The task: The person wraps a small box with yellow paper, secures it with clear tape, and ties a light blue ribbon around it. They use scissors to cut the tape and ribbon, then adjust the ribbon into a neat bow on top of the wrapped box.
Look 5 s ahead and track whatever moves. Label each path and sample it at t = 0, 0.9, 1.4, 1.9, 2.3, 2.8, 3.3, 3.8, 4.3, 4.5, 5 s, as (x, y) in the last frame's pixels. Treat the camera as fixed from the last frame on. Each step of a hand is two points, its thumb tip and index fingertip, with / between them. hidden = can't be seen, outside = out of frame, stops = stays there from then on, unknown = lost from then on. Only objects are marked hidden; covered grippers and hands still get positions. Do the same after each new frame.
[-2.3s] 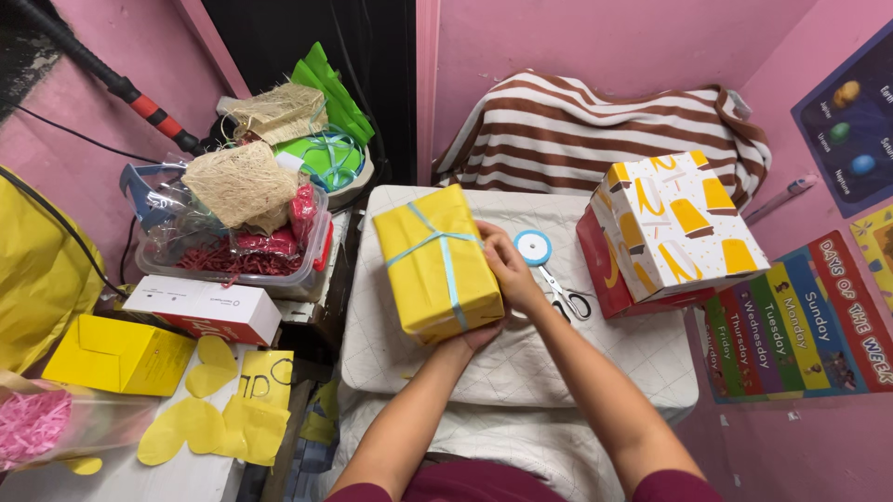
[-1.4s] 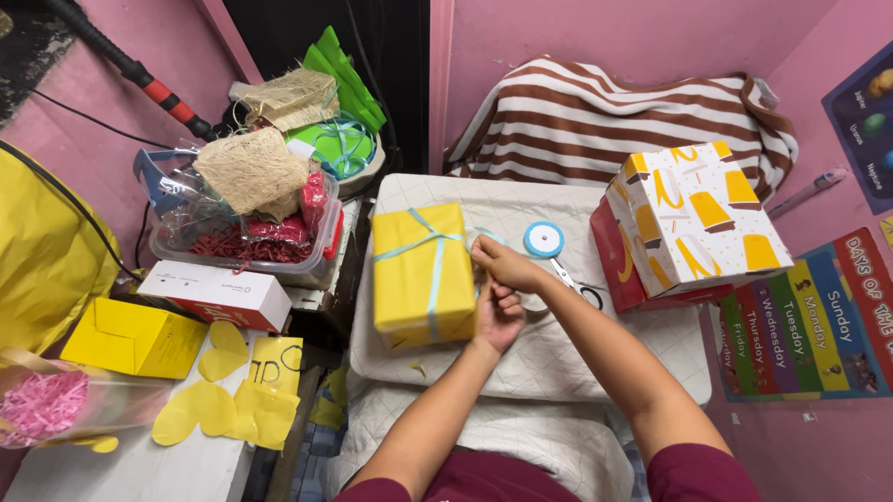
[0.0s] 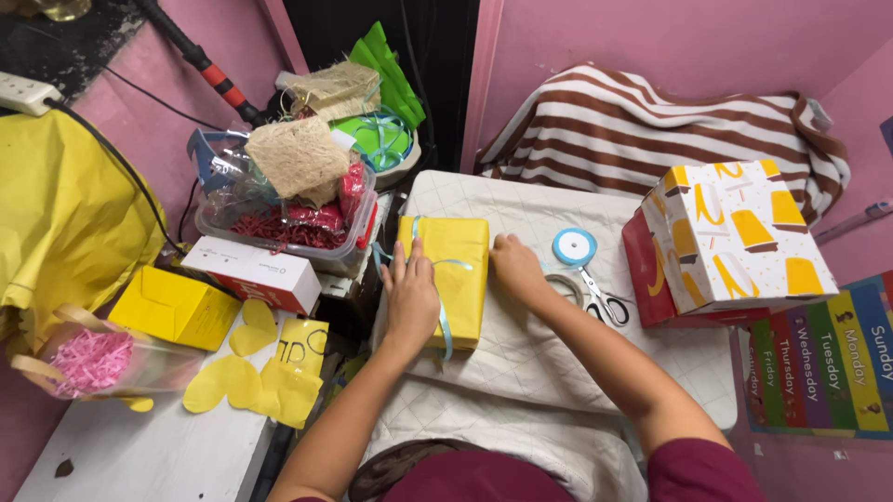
yellow wrapped box: (446, 279) (441, 273) (442, 277) (454, 271) (457, 253) (506, 256) stops
light blue ribbon: (438, 268) (415, 247) (401, 244) (439, 243) (451, 227) (497, 206) (515, 224) (520, 223) (514, 221) (513, 218) (517, 225)
left hand: (429, 276)/(427, 271) (415, 259)/(409, 257) (410, 268)/(403, 262) (434, 274)/(432, 267) (443, 233)/(441, 232) (489, 190)/(489, 189) (517, 215)/(524, 201) (487, 246)/(475, 206) (516, 184)/(523, 182) (505, 194)/(524, 181) (502, 224)/(511, 207)
right hand: (494, 262)/(490, 260) (489, 245)/(484, 203) (465, 231)/(473, 222) (478, 242)/(469, 247) (526, 231)/(517, 231) (587, 175)/(574, 181) (511, 221)/(501, 197) (534, 228)/(527, 220) (521, 238)/(505, 226) (524, 230)/(505, 219) (519, 220)/(517, 219)

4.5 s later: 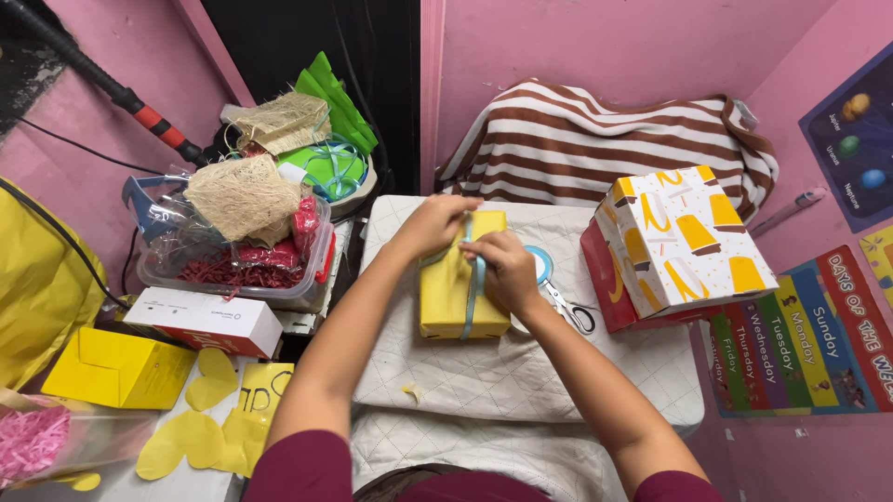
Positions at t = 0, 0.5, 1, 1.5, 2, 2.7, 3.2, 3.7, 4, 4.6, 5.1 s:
light blue ribbon: (470, 243) (474, 249) (476, 240) (480, 237) (484, 240) (497, 232) (486, 237) (476, 236) (478, 236) (472, 236) (456, 235)
left hand: (460, 218)/(478, 205) (460, 248)/(467, 232) (470, 247)/(472, 244) (479, 251)/(483, 246) (492, 249)/(488, 249) (494, 237)/(488, 239) (476, 234)/(472, 237) (469, 227)/(470, 227) (470, 230)/(474, 228) (467, 233)/(465, 228) (454, 225)/(455, 226)
right hand: (482, 254)/(461, 245) (475, 245)/(473, 245) (502, 210)/(485, 210) (471, 151)/(451, 159) (480, 167)/(478, 152) (538, 272)/(544, 262) (511, 268)/(510, 265) (511, 275)/(503, 268) (504, 279)/(504, 270) (499, 244)/(494, 241) (478, 236)/(478, 233)

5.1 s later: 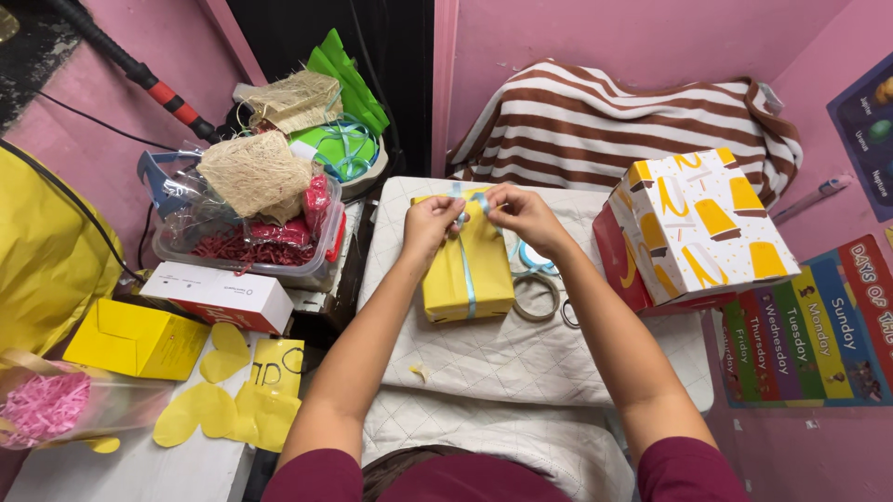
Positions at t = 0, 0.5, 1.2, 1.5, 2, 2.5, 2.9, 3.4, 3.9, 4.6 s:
black and white scissors: (569, 310) (569, 310) (569, 310) (569, 310) (569, 310) (569, 310) (574, 295) (591, 317) (534, 253) (517, 192)
left hand: (463, 203)/(464, 204) (479, 231)/(482, 220) (454, 227)/(444, 229) (451, 230)/(441, 231) (444, 192)/(454, 201) (476, 208)/(478, 222) (482, 210)/(482, 222) (471, 200)/(473, 216) (472, 203)/(473, 220) (471, 209)/(470, 225)
right hand: (487, 214)/(488, 211) (469, 218)/(466, 212) (498, 212)/(496, 202) (504, 213)/(505, 207) (496, 187)/(492, 175) (510, 173)/(508, 162) (587, 294)/(588, 288) (598, 337)/(602, 325) (559, 246)/(522, 265) (553, 178)/(517, 198)

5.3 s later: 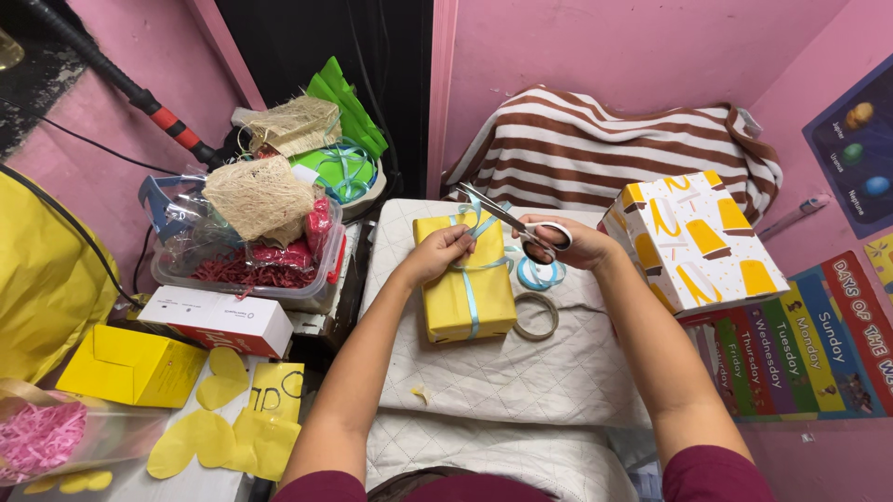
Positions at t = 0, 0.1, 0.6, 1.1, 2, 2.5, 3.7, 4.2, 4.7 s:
light blue ribbon: (469, 245) (468, 245) (469, 247) (472, 249) (471, 252) (461, 248) (465, 242) (463, 241) (452, 252)
black and white scissors: (522, 229) (522, 229) (517, 243) (507, 235) (512, 235) (561, 257) (571, 259) (584, 283) (584, 283)
left hand: (472, 236)/(471, 251) (470, 233)/(471, 244) (470, 238)/(475, 249) (474, 244)/(477, 258) (473, 244)/(473, 259) (456, 226)/(464, 242) (470, 223)/(475, 228) (465, 228)/(467, 225) (432, 228)/(424, 226)
right hand: (543, 227)/(516, 237) (545, 231)/(519, 240) (547, 246)/(517, 255) (542, 228)/(498, 242) (543, 228)/(507, 237) (557, 271)/(575, 263) (574, 271)/(577, 262) (462, 242)/(460, 237) (457, 252)/(454, 248)

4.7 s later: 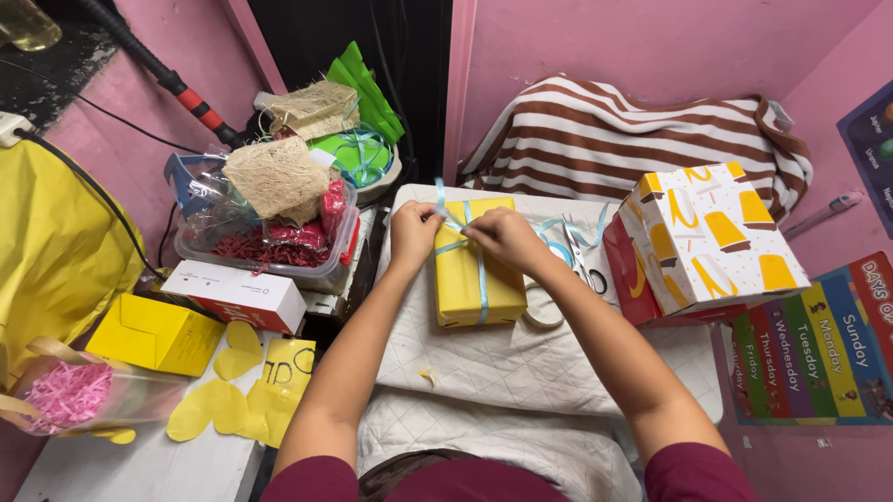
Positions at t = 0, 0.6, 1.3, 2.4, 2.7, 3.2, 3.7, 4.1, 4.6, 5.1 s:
yellow wrapped box: (479, 264) (479, 264) (479, 264) (462, 269) (466, 271) (466, 273) (470, 268) (492, 280) stops
light blue ribbon: (465, 234) (468, 243) (482, 238) (462, 251) (468, 251) (467, 252) (467, 256) (490, 265) (487, 251) (493, 249)
left hand: (446, 211)/(439, 209) (456, 246)/(451, 237) (472, 233)/(461, 245) (437, 240)/(432, 246) (442, 241)/(437, 248) (442, 249)/(432, 254) (440, 269)/(430, 274) (461, 279)/(451, 282) (478, 251)/(467, 251) (485, 239)/(473, 243)
right hand: (470, 234)/(467, 231) (474, 245)/(470, 238) (491, 207)/(489, 215) (488, 230)/(494, 231) (489, 225)/(502, 229) (503, 199)/(505, 208) (504, 208)/(517, 213) (500, 198)/(509, 200) (518, 217)/(517, 215) (537, 204)/(533, 207)

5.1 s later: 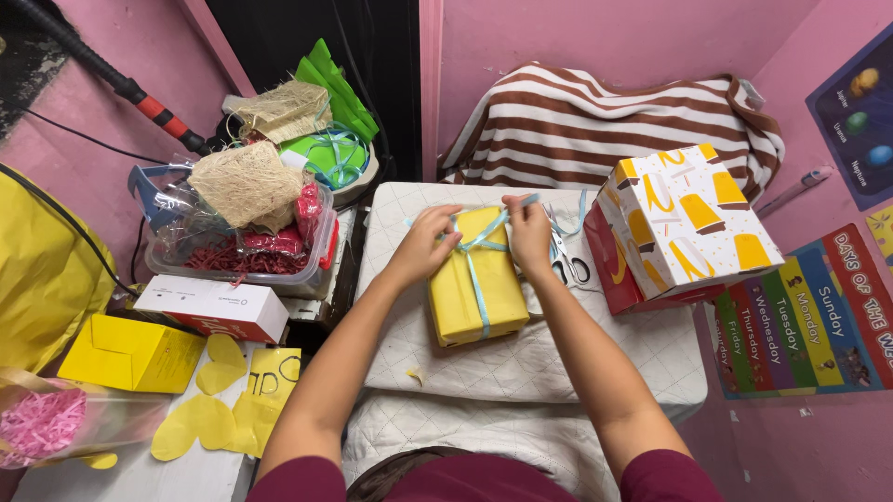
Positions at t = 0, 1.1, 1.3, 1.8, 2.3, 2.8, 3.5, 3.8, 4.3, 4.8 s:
yellow wrapped box: (474, 276) (463, 282) (463, 282) (463, 282) (463, 282) (463, 282) (466, 285) (465, 258) stops
left hand: (459, 237)/(448, 241) (434, 261)/(424, 265) (438, 266)/(426, 265) (455, 250)/(453, 253) (459, 272)/(455, 263) (457, 264)/(453, 260) (453, 266)/(458, 264) (453, 232)/(455, 228) (457, 234)/(456, 232) (463, 242)/(463, 238)
right hand: (510, 197)/(507, 200) (517, 225)/(503, 240) (518, 226)/(504, 242) (464, 256)/(459, 253) (466, 253)/(466, 257) (481, 246)/(478, 247) (482, 212)/(481, 210) (479, 196)/(474, 202) (471, 233)/(473, 233) (469, 186)/(465, 190)

